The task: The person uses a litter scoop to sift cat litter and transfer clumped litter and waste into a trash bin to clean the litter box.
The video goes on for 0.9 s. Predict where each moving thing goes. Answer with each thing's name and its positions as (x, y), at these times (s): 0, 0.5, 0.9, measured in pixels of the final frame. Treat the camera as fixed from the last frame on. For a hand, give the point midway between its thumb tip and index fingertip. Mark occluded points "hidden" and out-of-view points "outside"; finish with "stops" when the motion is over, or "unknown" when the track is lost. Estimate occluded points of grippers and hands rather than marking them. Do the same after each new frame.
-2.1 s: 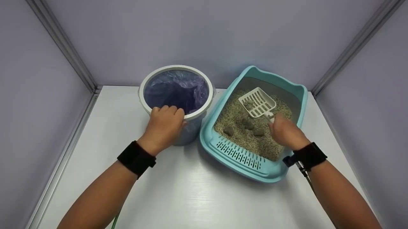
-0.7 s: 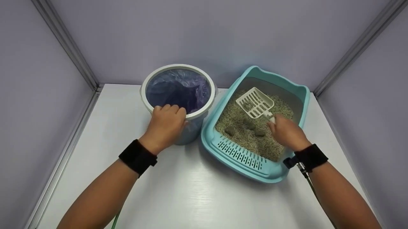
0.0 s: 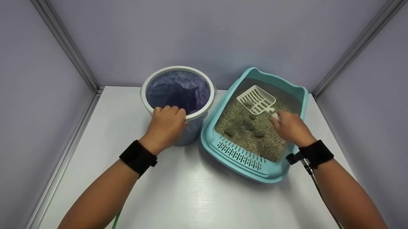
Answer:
white slotted litter scoop: (258, 102) (258, 89) (234, 70)
gray litter clump: (248, 104) (247, 93) (223, 74)
right hand: (272, 118) (273, 108) (254, 91)

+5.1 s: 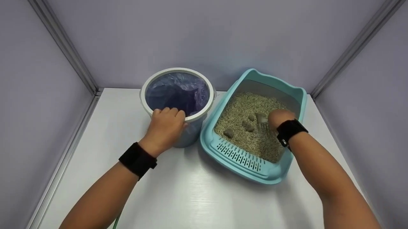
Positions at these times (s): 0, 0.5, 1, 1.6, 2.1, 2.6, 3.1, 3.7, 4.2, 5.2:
white slotted litter scoop: (263, 123) (262, 115) (266, 112) (272, 105) (272, 102) (267, 100) (266, 95) (265, 99) (264, 98) (262, 101)
gray litter clump: hidden (262, 109) (265, 105) (262, 100) (263, 101) (258, 99) (256, 94) (257, 96) (255, 100) (253, 103)
right hand: (275, 127) (269, 122) (271, 124) (279, 123) (283, 119) (280, 118) (280, 115) (280, 119) stops

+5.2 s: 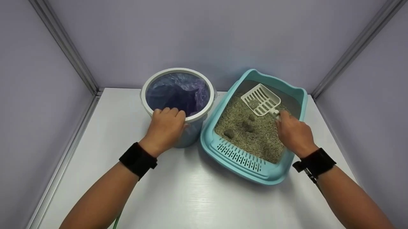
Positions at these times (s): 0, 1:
white slotted litter scoop: (263, 101) (250, 78)
gray litter clump: (253, 104) (240, 81)
right hand: (279, 118) (268, 97)

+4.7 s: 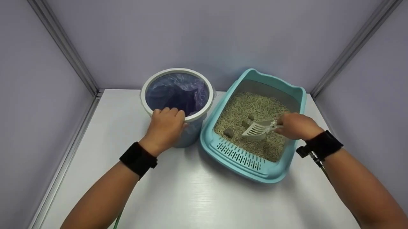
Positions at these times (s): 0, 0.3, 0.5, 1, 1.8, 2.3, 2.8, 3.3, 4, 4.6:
white slotted litter scoop: (259, 129) (269, 130) (268, 130) (258, 122) (255, 113) (263, 103) (267, 93) (265, 94) (259, 99) (255, 103)
gray litter clump: (251, 117) (251, 117) (251, 117) (251, 117) (253, 108) (256, 100) (258, 90) (263, 99) (254, 103) (253, 104)
right hand: (276, 131) (284, 129) (283, 128) (272, 125) (267, 126) (271, 118) (277, 113) (277, 112) (275, 115) (271, 118)

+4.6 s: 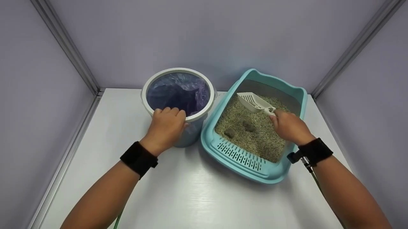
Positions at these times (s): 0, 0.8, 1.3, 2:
white slotted litter scoop: (256, 103) (258, 102) (255, 94) (224, 73)
gray litter clump: (254, 104) (253, 106) (249, 99) (220, 79)
right hand: (272, 119) (273, 118) (271, 109) (246, 92)

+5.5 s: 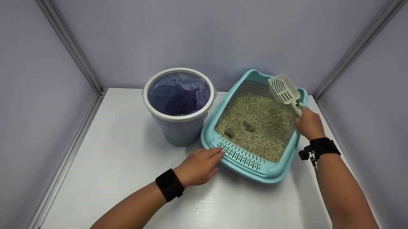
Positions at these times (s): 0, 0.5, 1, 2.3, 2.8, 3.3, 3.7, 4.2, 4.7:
white slotted litter scoop: (286, 90) (285, 91) (283, 91) (273, 92) (280, 94) (278, 95) (278, 95) (276, 97) (272, 105)
turquoise litter box: (254, 126) (256, 127) (262, 127) (264, 127) (266, 126) (270, 127) (270, 127) (271, 126) (273, 124)
left hand: (221, 159) (222, 160) (226, 162) (253, 177) (247, 171) (250, 164) (261, 168) (264, 170) (246, 162)
right hand: (298, 115) (297, 115) (297, 114) (293, 108) (297, 113) (295, 112) (295, 113) (295, 113) (292, 120)

